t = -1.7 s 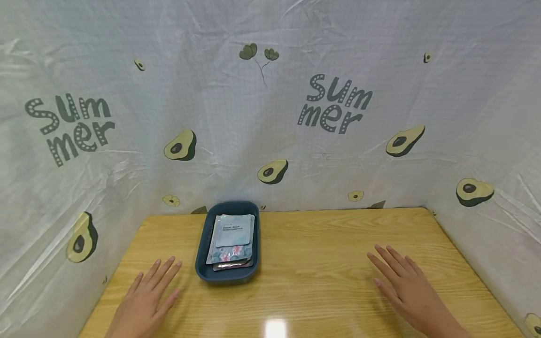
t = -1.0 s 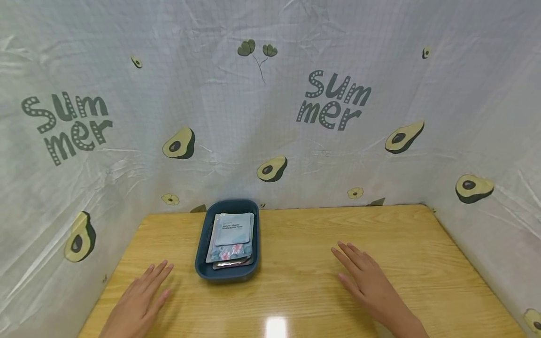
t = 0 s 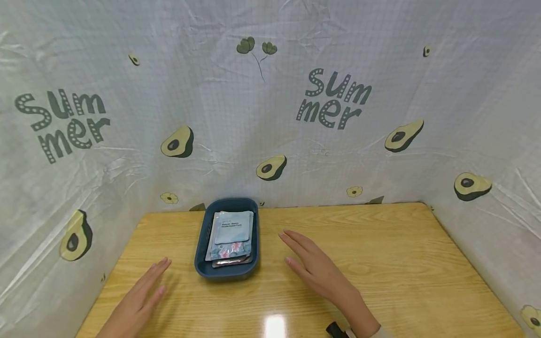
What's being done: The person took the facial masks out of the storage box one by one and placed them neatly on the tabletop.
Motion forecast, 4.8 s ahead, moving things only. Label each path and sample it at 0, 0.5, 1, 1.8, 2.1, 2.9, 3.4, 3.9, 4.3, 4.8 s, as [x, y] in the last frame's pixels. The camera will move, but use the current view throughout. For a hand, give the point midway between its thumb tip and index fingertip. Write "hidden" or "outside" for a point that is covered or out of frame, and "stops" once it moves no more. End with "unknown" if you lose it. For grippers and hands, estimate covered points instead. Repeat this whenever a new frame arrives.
small pale blue mask packet: [232, 227] [232, 227] [232, 227] [231, 227] [229, 227] [226, 228] [223, 229] [225, 224] [234, 220] [244, 221]
left hand: [168, 271] [173, 259] [189, 250] [199, 248] stops
right hand: [279, 246] [257, 235] [234, 227] [220, 221] [219, 228] [226, 218] [221, 222] [229, 214] [241, 209] [250, 209]

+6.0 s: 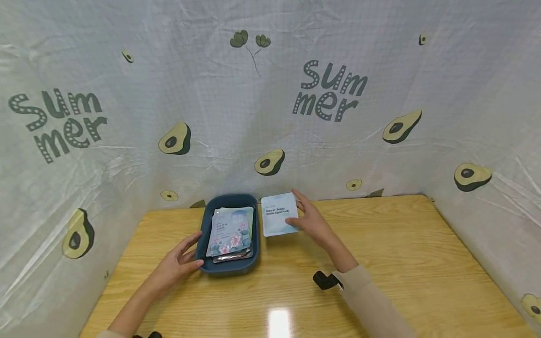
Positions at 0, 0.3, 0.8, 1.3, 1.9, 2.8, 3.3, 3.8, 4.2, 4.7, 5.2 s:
small pale blue mask packet: [280, 214] [285, 212] [295, 214] [290, 215] [282, 215] stops
right hand: [286, 205] [290, 204] [300, 205] [293, 207] [288, 209] [284, 210] [267, 202] [229, 190] [218, 202] [218, 213] [226, 213]

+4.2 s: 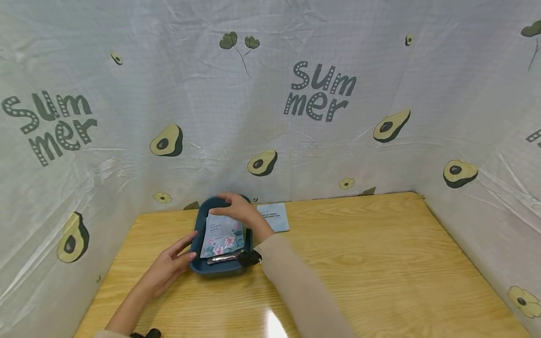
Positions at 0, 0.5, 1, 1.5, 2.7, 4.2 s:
blue lotus-print mask packet: [224, 233] [223, 232] [218, 232] [216, 231] [231, 216] [303, 213]
right hand: [211, 203] [212, 214] [220, 213] [214, 219] [231, 205] [303, 208]

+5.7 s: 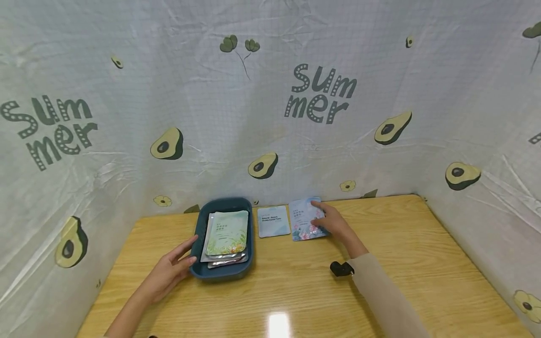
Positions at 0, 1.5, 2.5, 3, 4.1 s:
right hand: [309, 211] [311, 213] [243, 200] [214, 215] [212, 226]

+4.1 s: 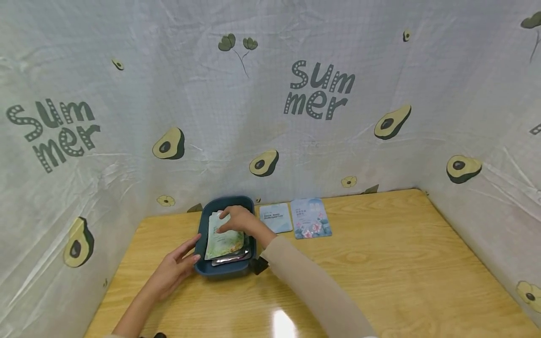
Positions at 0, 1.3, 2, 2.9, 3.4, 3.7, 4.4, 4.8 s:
light green floral mask packet: [226, 233] [217, 231] [218, 230] [240, 220] [261, 216] [278, 214] [309, 220] [324, 218]
right hand: [215, 224] [211, 219] [214, 222] [235, 213] [258, 209] [276, 207] [306, 213] [321, 210]

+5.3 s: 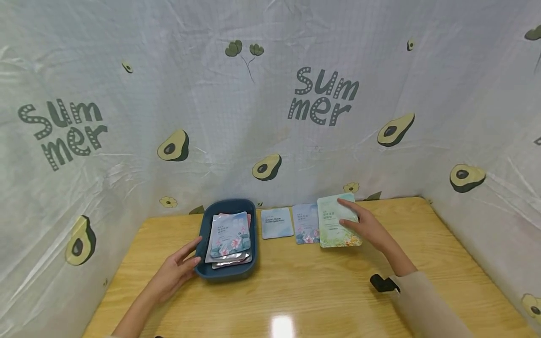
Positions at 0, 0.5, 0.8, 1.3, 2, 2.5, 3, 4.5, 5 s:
right hand: [336, 209] [345, 209] [344, 209] [343, 210] [340, 209] [343, 210] [322, 197] [222, 207] [222, 215]

